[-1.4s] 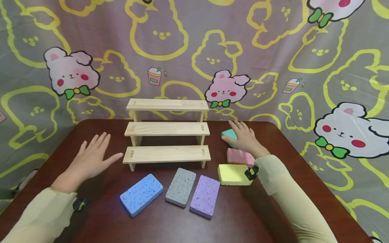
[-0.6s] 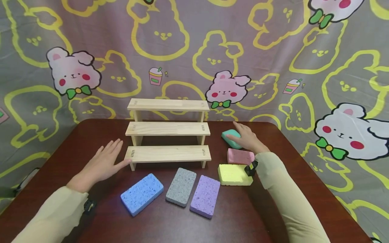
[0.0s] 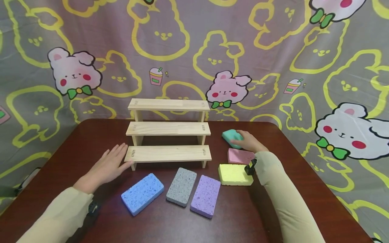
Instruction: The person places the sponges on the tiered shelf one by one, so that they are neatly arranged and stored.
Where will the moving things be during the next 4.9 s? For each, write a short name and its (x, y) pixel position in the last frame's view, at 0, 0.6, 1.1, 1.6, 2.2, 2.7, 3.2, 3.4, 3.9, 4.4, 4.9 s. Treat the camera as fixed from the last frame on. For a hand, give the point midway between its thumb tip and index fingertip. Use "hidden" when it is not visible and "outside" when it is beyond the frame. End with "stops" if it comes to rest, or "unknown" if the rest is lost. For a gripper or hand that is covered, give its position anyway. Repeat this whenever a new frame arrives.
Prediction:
teal sponge: (232, 138) (232, 138) (233, 138) (236, 135) (238, 122) (232, 102) (214, 94) (206, 93) (183, 91) (163, 93) (154, 101)
right hand: (234, 136) (235, 142) (236, 142) (240, 138) (244, 124) (238, 104) (221, 96) (212, 96) (189, 94) (170, 96) (160, 102)

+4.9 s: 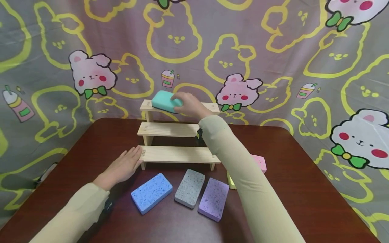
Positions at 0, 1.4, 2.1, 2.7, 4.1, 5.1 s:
right hand: (172, 104) (169, 102) (174, 98) (191, 104) (218, 121) (242, 144)

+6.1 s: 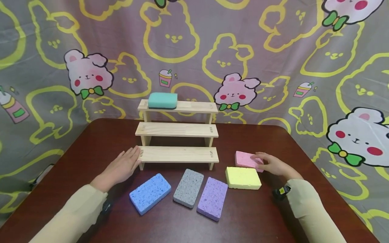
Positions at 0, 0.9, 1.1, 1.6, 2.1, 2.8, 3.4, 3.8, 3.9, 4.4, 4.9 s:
pink sponge: (249, 161) (249, 160) (249, 160) (248, 153) (245, 142) (235, 116) (225, 102) (215, 99) (213, 100) (200, 104) (195, 105)
right hand: (253, 163) (254, 164) (254, 163) (253, 157) (250, 144) (241, 120) (232, 105) (222, 102) (220, 103) (206, 107) (200, 107)

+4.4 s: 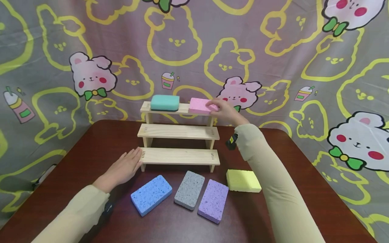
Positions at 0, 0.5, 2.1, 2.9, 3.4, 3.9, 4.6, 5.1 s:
right hand: (208, 109) (202, 109) (200, 107) (213, 116) (224, 125) (234, 139) (243, 162) (244, 175)

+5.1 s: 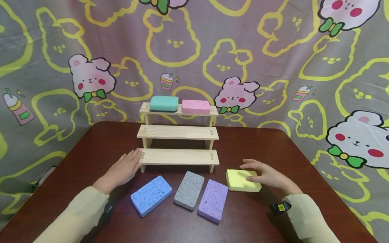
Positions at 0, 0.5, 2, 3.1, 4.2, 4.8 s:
yellow sponge: (244, 180) (244, 180) (244, 179) (238, 156) (207, 142) (195, 141)
right hand: (243, 175) (244, 183) (245, 181) (240, 157) (209, 145) (196, 144)

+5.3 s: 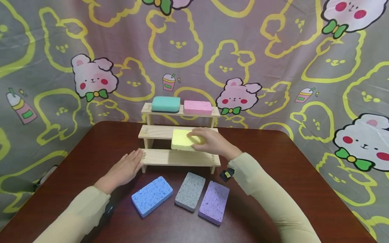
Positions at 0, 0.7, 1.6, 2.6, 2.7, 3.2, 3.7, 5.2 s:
yellow sponge: (188, 140) (173, 131) (164, 129) stops
right hand: (189, 141) (173, 132) (165, 129) (166, 129) (167, 129) (173, 128) (183, 134) (195, 186)

